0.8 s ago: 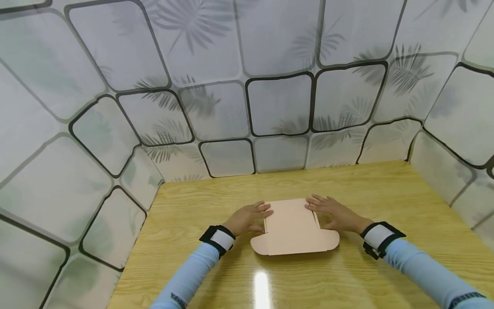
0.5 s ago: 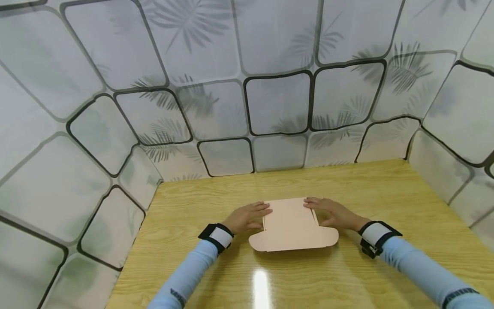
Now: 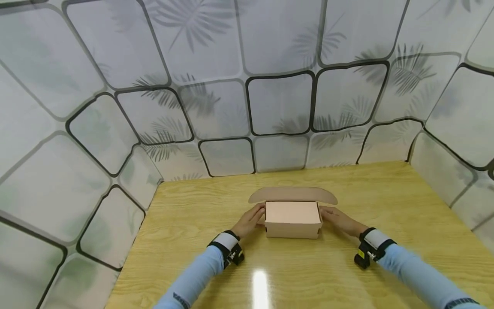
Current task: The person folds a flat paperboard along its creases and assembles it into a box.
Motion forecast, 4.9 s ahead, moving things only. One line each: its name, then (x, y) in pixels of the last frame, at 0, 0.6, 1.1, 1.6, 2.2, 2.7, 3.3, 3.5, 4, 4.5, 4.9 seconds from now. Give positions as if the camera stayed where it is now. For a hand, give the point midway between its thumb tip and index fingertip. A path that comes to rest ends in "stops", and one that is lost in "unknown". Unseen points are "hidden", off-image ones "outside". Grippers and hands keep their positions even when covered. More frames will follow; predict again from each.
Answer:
pink paperboard box: (293, 215) (292, 214) (293, 209) (289, 207) (289, 207) (289, 207) (289, 208) (289, 208) (289, 203) stops
left hand: (268, 207) (275, 210) (271, 204) (270, 206) (272, 208) (271, 209) (272, 207) (272, 205) (284, 205) (274, 207) (281, 209)
right hand: (314, 207) (314, 204) (313, 203) (310, 204) (312, 204) (312, 200) (307, 205) (304, 206) (286, 211) (306, 210) (288, 214)

